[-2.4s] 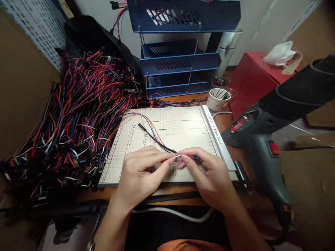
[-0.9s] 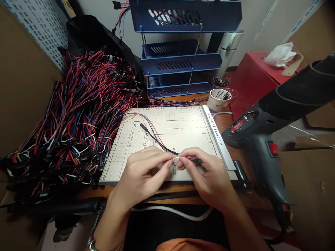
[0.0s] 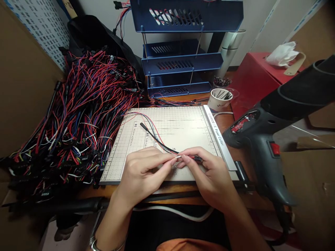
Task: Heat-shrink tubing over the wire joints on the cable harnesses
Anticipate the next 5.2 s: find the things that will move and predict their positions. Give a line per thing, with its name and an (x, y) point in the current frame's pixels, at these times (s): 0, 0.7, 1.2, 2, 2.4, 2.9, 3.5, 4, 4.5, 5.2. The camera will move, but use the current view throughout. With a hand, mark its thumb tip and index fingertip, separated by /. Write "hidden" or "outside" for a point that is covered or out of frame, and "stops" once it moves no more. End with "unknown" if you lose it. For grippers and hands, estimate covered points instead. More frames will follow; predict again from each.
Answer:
cable harness with black connectors: (164, 146) (164, 147) (165, 145) (166, 144) (163, 150) (160, 153) (158, 151) (158, 151) (158, 151) (160, 150)
left hand: (173, 159)/(180, 158) (173, 159)/(179, 157) (170, 160)/(178, 160) (172, 163)/(177, 163) (168, 167)/(175, 167) (162, 169)/(169, 169) (162, 168)/(170, 168) (165, 165)/(173, 167) (166, 165)/(174, 167) (163, 166)/(172, 167)
right hand: (183, 156)/(177, 158) (182, 157)/(176, 158) (181, 158)/(178, 160) (182, 161)/(179, 164) (182, 164)/(179, 166) (177, 165)/(173, 168) (176, 165)/(172, 167) (177, 164)/(172, 166) (178, 163)/(173, 165) (177, 163)/(175, 166)

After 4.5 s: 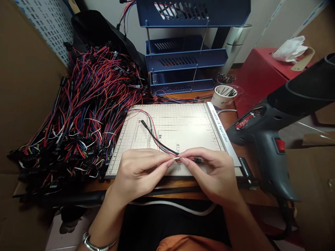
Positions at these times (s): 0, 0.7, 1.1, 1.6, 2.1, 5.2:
cable harness with black connectors: (163, 146) (165, 145) (165, 146) (165, 145) (167, 145) (156, 134)
dark gray heat gun: (275, 119) (275, 119) (275, 119) (275, 119) (275, 119) outside
left hand: (171, 159)/(179, 161) (168, 160)/(177, 161) (167, 160)/(175, 159) (168, 161)/(175, 159) (171, 161)/(176, 159) (165, 131)/(168, 134)
right hand: (183, 157)/(178, 159) (182, 158)/(180, 161) (182, 161)/(180, 163) (183, 157)/(182, 161) (184, 156)/(183, 159) (250, 133)/(260, 105)

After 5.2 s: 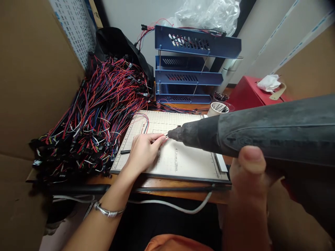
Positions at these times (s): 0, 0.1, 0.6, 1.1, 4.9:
cable harness with black connectors: (157, 139) (160, 138) (162, 134) stops
dark gray heat gun: (283, 132) (285, 133) (292, 137) (293, 137) hidden
left hand: (165, 137)/(167, 140) (165, 137)/(167, 139) (161, 135)/(168, 131) (157, 134)/(160, 140) (163, 134)/(164, 136)
right hand: (227, 145)/(237, 126) (242, 141)/(244, 125) (276, 141)/(287, 115) (269, 149)/(282, 122) unknown

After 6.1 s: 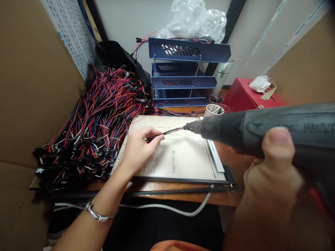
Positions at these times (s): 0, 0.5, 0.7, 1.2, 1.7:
cable harness with black connectors: (160, 135) (158, 149) (158, 149) (158, 149) (167, 143)
dark gray heat gun: hidden (276, 120) (284, 120) (272, 124) (263, 123)
left hand: (163, 136)/(163, 137) (204, 150)/(201, 148) (257, 171)/(259, 164) (202, 153)/(198, 146) (171, 142)/(174, 143)

